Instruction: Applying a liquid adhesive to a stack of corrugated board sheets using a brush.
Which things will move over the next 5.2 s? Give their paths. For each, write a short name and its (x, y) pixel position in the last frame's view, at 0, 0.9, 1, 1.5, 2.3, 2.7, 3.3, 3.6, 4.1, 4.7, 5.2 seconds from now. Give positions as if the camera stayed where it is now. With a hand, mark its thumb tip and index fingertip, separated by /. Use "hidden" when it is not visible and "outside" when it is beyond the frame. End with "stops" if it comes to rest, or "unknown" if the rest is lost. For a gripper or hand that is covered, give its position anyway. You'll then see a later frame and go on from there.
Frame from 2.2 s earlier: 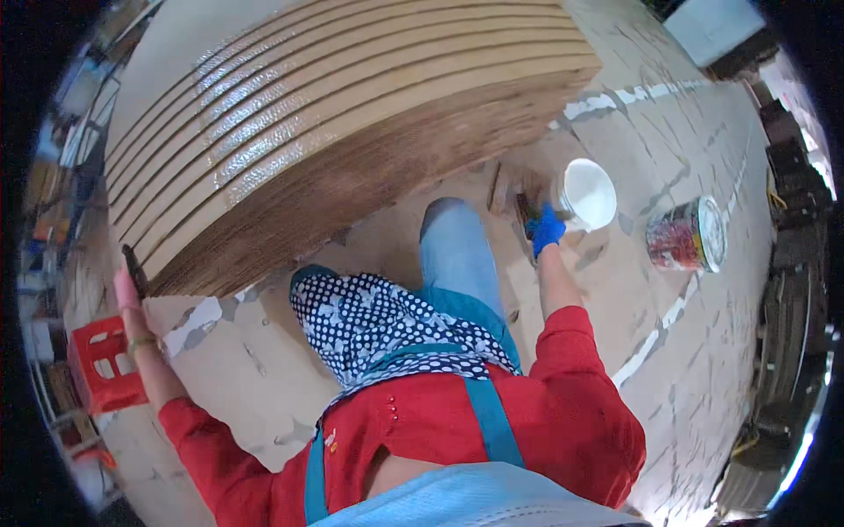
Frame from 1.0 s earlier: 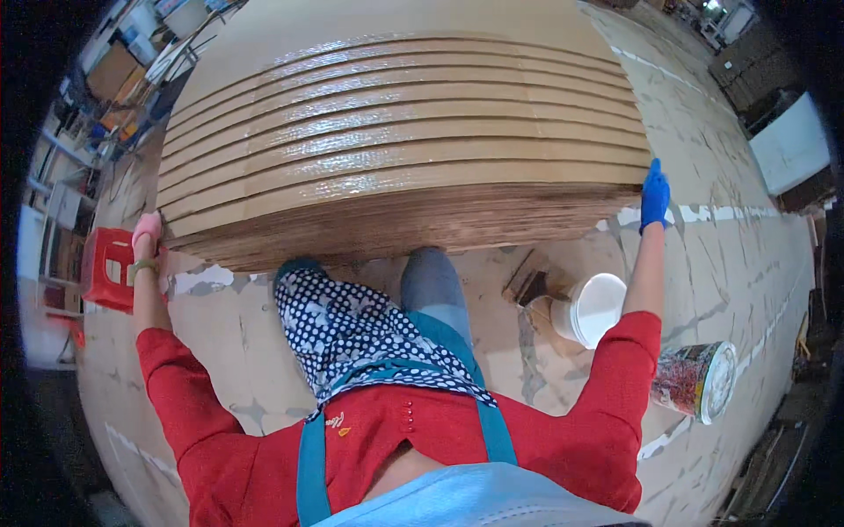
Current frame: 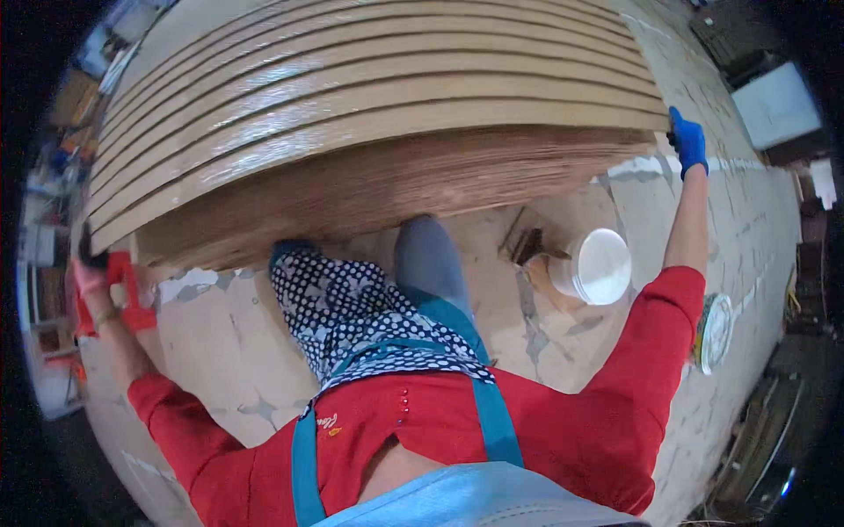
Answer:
fanned bunch of corrugated cardboard sheets: (369, 46) (375, 105) (373, 105) (364, 86) (369, 86) (364, 100) (373, 101) (370, 99) (367, 83) (364, 74) (358, 91)
left hand: (88, 241)/(89, 226) (117, 230)/(118, 234) (119, 226)/(120, 231) (131, 240)/(127, 250) (120, 251)/(115, 233) (117, 242)/(114, 237) (121, 226)/(122, 238) (123, 220)/(121, 235) (128, 240)/(129, 250) (117, 236)/(124, 233) (110, 240)/(109, 227)
right hand: (667, 117)/(666, 125) (647, 107)/(653, 114) (654, 109)/(654, 113) (648, 112)/(658, 125) (654, 127)/(659, 111) (654, 116)/(656, 114) (642, 102)/(645, 112) (644, 101)/(646, 114) (646, 114)/(656, 133) (648, 125)/(650, 116) (655, 116)/(656, 113)

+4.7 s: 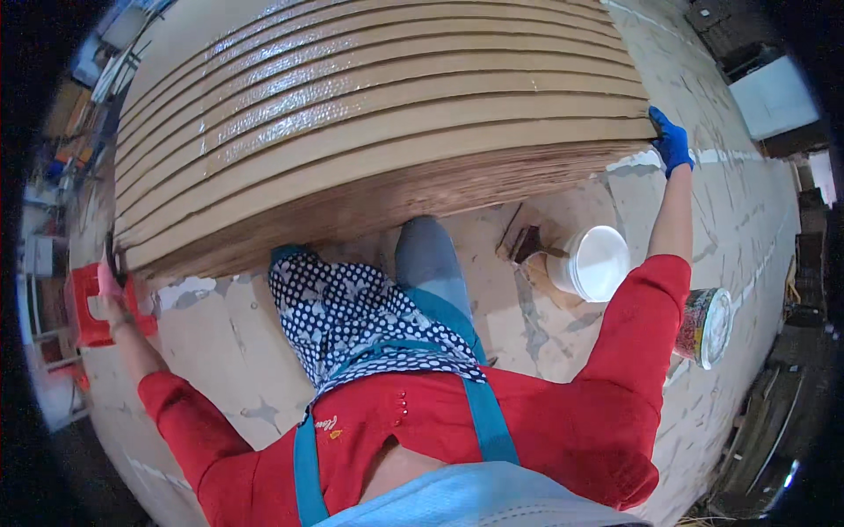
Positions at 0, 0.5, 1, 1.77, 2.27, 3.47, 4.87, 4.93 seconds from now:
fanned bunch of corrugated cardboard sheets: (356, 66) (361, 70) (357, 88) (313, 94) (332, 91) (359, 90) (319, 85) (318, 85)
left hand: (112, 249)/(120, 245) (106, 253)/(104, 240) (117, 232)/(117, 242) (130, 249)/(127, 257) (113, 254)/(117, 241) (116, 234)/(119, 251) (123, 217)/(121, 220) (122, 225)/(121, 225)
right hand: (650, 120)/(653, 111) (658, 112)/(659, 107) (645, 101)/(647, 110) (647, 114)/(658, 128) (643, 108)/(660, 124) (645, 97)/(644, 114) (637, 81)/(641, 96) (637, 82)/(642, 95)

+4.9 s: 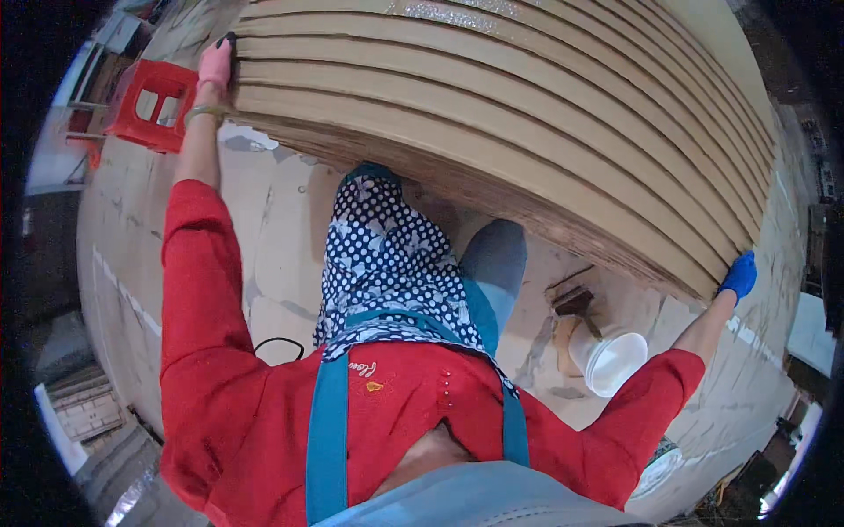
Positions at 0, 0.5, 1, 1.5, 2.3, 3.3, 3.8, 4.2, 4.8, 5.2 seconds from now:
fanned bunch of corrugated cardboard sheets: (534, 53) (536, 55) (582, 71) (580, 85) (559, 92) (625, 83) (634, 92) (623, 80) (606, 70) (596, 49)
left hand: (222, 42)/(220, 42) (211, 62)/(202, 62) (180, 53)/(193, 46) (205, 55)/(201, 65) (216, 46)/(209, 58) (239, 36)/(236, 42) (226, 45)/(221, 50) (225, 50)/(222, 54) (218, 61)/(212, 76) (200, 61)/(217, 54)
right hand: (750, 251)/(744, 261) (737, 271)/(730, 288) (746, 289)/(742, 287) (739, 275)/(737, 280) (739, 271)/(737, 276) (742, 241)/(733, 249) (743, 248)/(733, 253) (742, 250)/(732, 253) (730, 270)/(724, 284) (731, 266)/(722, 280)

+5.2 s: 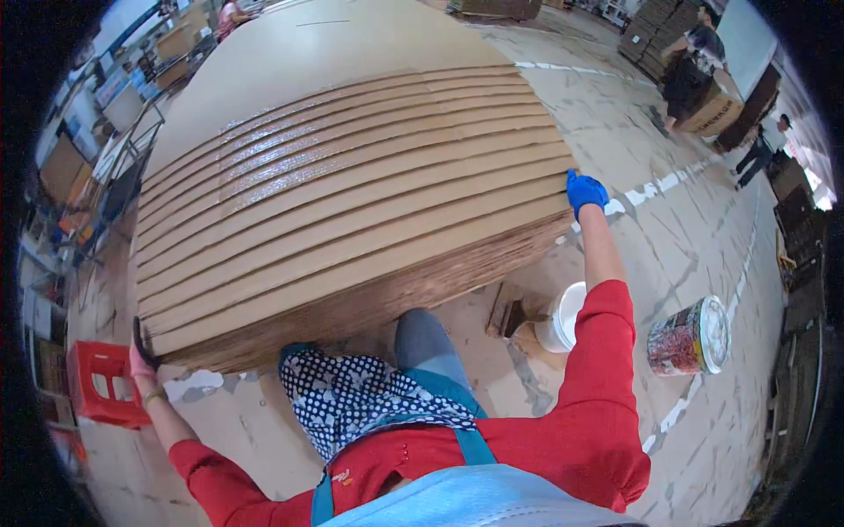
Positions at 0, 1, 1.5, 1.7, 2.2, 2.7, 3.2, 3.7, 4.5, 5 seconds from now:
fanned bunch of corrugated cardboard sheets: (336, 165) (346, 209) (349, 215) (345, 224) (319, 201) (318, 184) (339, 167) (347, 153) (347, 158) (364, 159)
left hand: (130, 330)/(139, 321) (137, 321)/(137, 333) (141, 320)/(144, 325) (139, 319)/(138, 330) (143, 307)/(138, 313) (144, 313)/(145, 314) (136, 308)/(137, 316) (132, 243)/(138, 257) stops
right hand: (572, 170)/(580, 184) (588, 167)/(594, 179) (590, 168)/(594, 173) (591, 170)/(595, 175) (595, 160)/(599, 161) (573, 154)/(576, 163) (580, 156)/(582, 158) (529, 102)/(549, 103) (540, 101)/(549, 110) (549, 99)/(551, 99)

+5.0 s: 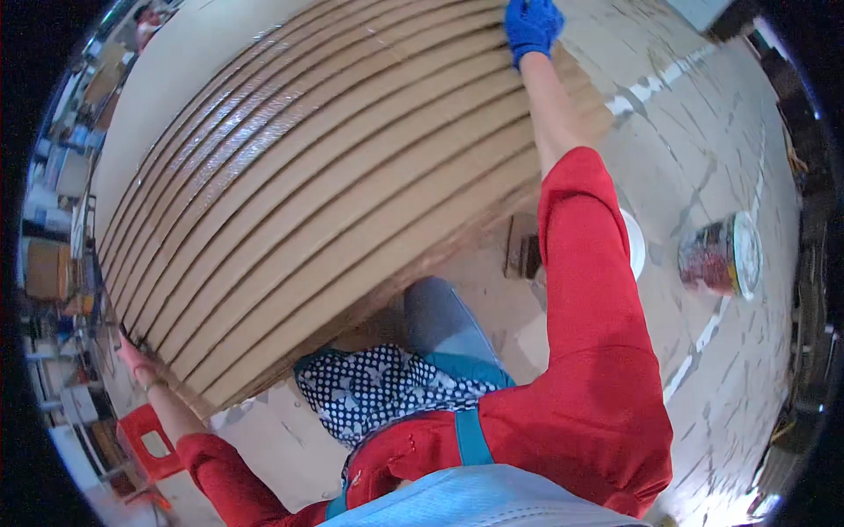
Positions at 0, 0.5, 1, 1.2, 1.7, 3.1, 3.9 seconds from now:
wide wooden glue brush: (530, 256) (530, 256) (527, 254) (530, 253) (611, 247) (665, 246) (656, 238)
fanned bunch of corrugated cardboard sheets: (290, 145) (301, 176) stops
left hand: (121, 326)/(126, 328) (151, 367)/(152, 378) (149, 371)/(147, 377) (149, 373)/(148, 379) (151, 376)/(152, 381) (159, 367)/(153, 369) (152, 366)/(154, 377)
right hand: outside (522, 293)/(527, 298) (548, 240)/(547, 243) (546, 251)/(544, 251) (623, 247)/(621, 248) (683, 270)/(668, 263) (681, 261)/(664, 249)

